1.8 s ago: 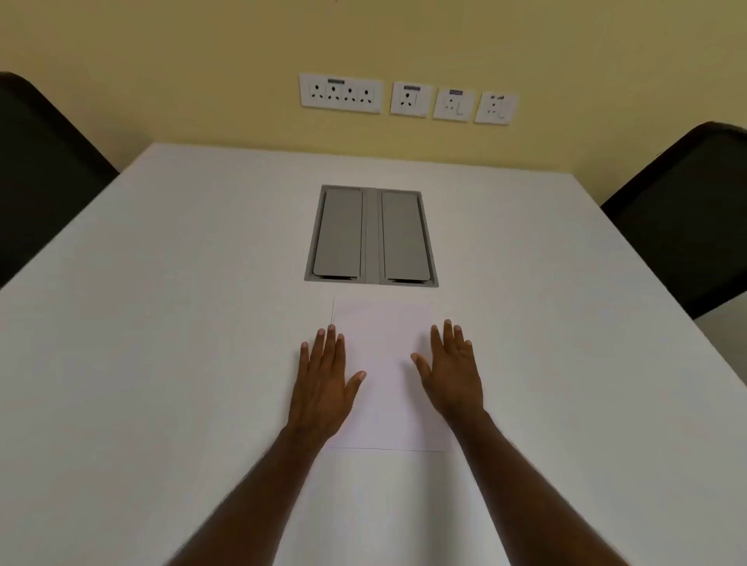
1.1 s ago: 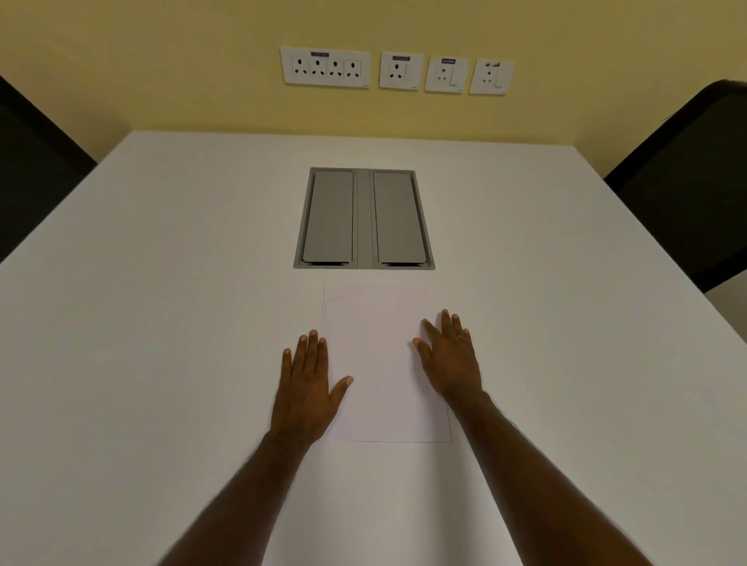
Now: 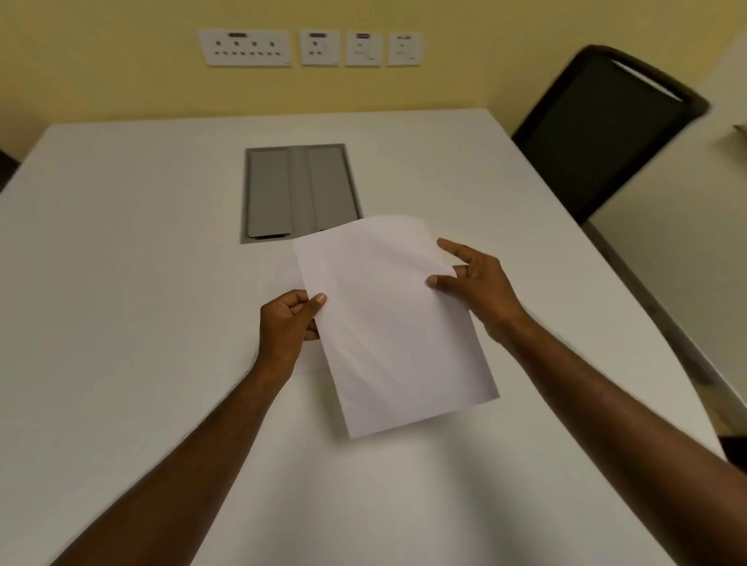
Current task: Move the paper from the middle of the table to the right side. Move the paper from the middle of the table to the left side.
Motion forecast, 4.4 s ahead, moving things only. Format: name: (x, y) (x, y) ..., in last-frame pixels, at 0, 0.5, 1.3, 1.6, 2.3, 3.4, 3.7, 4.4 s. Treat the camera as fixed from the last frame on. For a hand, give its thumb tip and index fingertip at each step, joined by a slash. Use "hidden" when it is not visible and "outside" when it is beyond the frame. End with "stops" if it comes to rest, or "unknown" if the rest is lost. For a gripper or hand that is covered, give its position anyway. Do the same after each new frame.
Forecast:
white paper sheet: (394, 324) (595, 458) (592, 489) (596, 486) hidden hidden hidden hidden
white paper sheet: (287, 274) (287, 274) (287, 274) (287, 274) (287, 274) (303, 291) (271, 354) outside
left hand: (322, 299)/(323, 304) (533, 460)/(520, 482) (558, 507)/(558, 531) (494, 474)/(491, 508) (313, 305)/(287, 282) (255, 331)/(197, 309) (179, 423)/(121, 371) outside
right hand: (428, 283)/(440, 245) (608, 384)/(606, 354) (603, 440)/(595, 405) (584, 414)/(596, 374) (377, 292)/(377, 263) (308, 270)/(303, 246) (274, 316)/(293, 268) outside

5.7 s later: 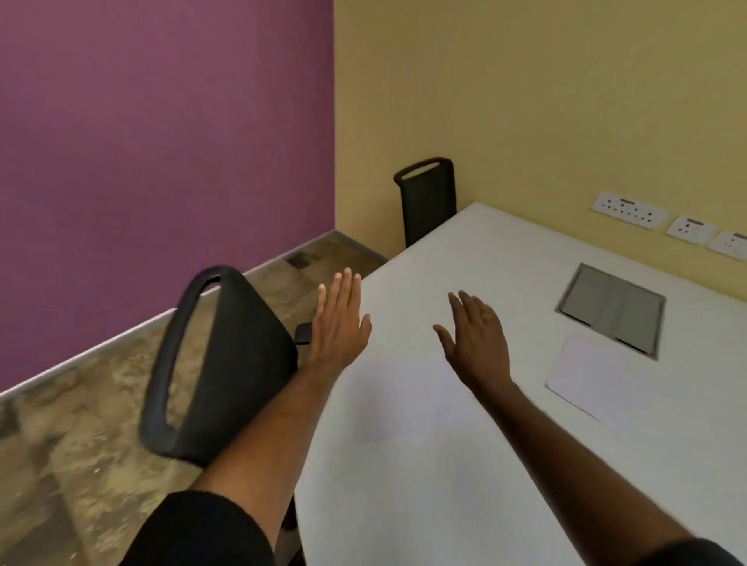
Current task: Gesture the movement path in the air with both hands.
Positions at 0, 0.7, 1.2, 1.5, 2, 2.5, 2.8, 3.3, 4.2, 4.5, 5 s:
left hand: (365, 319)/(353, 280) outside outside outside (20, 45)/(15, 4) (165, 48)/(164, 18) (229, 41)/(234, 16) (345, 59)/(358, 37) (518, 105)/(543, 86) (555, 134)/(585, 117) (596, 188)/(630, 180)
right hand: (439, 322)/(457, 298) (122, 215)/(164, 152) outside outside/(1, 20) (137, 52)/(158, 15) (219, 53)/(236, 25) (270, 38)/(289, 16) (372, 61)/(393, 43) (519, 115)/(549, 103) (543, 144)/(573, 141) (585, 195)/(619, 200)

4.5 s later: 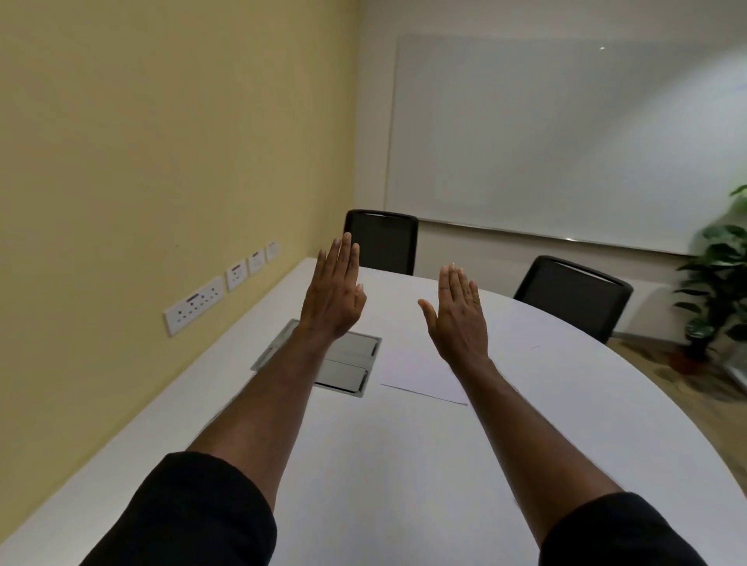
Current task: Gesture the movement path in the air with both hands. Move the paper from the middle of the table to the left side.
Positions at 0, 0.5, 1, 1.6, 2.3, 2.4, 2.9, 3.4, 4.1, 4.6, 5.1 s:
white paper sheet: (423, 373) (423, 373) (423, 373) (423, 373) (423, 373) (423, 373) (429, 373) (429, 352) (426, 326) (338, 378) (241, 471)
left hand: (356, 286)/(352, 248) (394, 291)/(387, 266) (419, 348)/(410, 331) (405, 370)/(397, 360) (406, 370)/(397, 360) (406, 371)/(397, 361) (405, 373)/(398, 360) (401, 357)/(383, 341) (398, 335)/(401, 335) (285, 414)/(285, 419) (203, 520)/(188, 543)
right hand: (425, 299)/(449, 271) (452, 297)/(472, 277) (453, 344)/(465, 333) (456, 374)/(465, 366) (461, 369)/(459, 363) (464, 366)/(463, 361) (461, 365)/(461, 362) (461, 356)/(456, 349) (436, 292)/(432, 286) (354, 332)/(347, 321) (265, 409)/(256, 397)

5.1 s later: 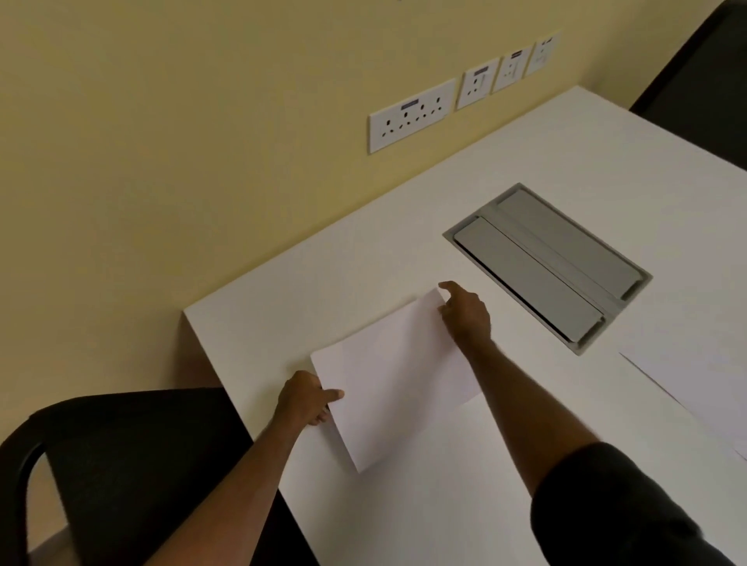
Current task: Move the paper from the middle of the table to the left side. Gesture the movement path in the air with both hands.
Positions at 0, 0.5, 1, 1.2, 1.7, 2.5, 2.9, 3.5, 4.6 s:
white paper sheet: (394, 376) (379, 386) (388, 377) stops
left hand: (342, 395)/(323, 405) (336, 406)/(311, 414) (345, 341)/(337, 320) (402, 273)/(407, 220) outside unknown
right hand: (445, 309)/(441, 286) (422, 313)/(421, 295) (440, 286)/(460, 263) (472, 267)/(506, 228) outside unknown

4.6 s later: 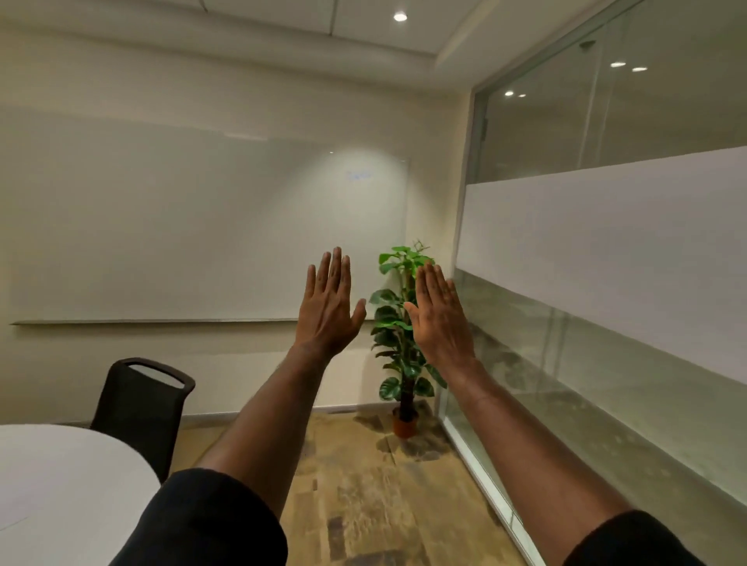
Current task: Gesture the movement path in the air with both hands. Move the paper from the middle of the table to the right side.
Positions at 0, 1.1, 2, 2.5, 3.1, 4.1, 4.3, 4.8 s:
left hand: (362, 298)/(342, 258) (246, 250)/(231, 234) (137, 233)/(108, 224) (64, 237)/(30, 225) outside outside outside outside
right hand: (408, 303)/(424, 270) (273, 245)/(277, 233) (159, 230)/(158, 220) (80, 230)/(78, 219) outside outside outside outside

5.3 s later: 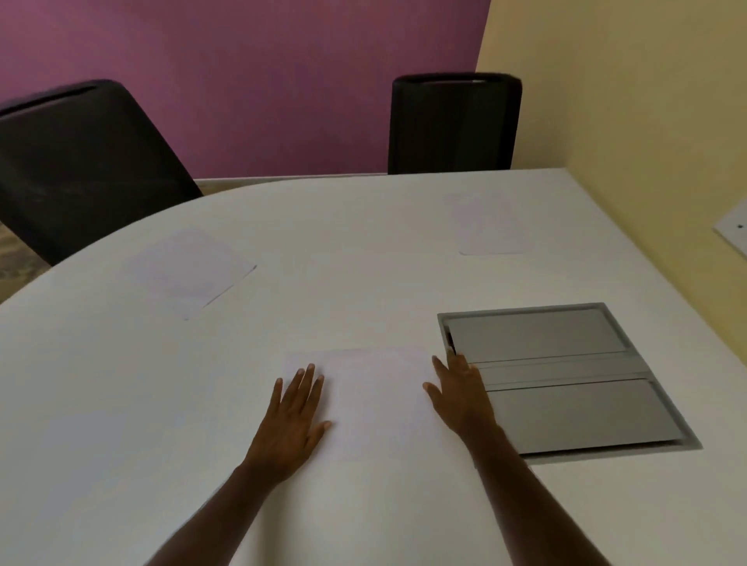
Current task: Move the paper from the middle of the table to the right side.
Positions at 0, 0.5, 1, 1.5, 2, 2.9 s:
white paper sheet: (371, 403) (371, 403) (386, 422) outside outside outside
left hand: (328, 419)/(320, 380) (320, 425)/(312, 386) (374, 374)/(375, 356) (487, 507)/(487, 511) outside outside
right hand: (427, 379)/(437, 352) (407, 368)/(417, 342) (423, 390)/(416, 368) outside outside outside

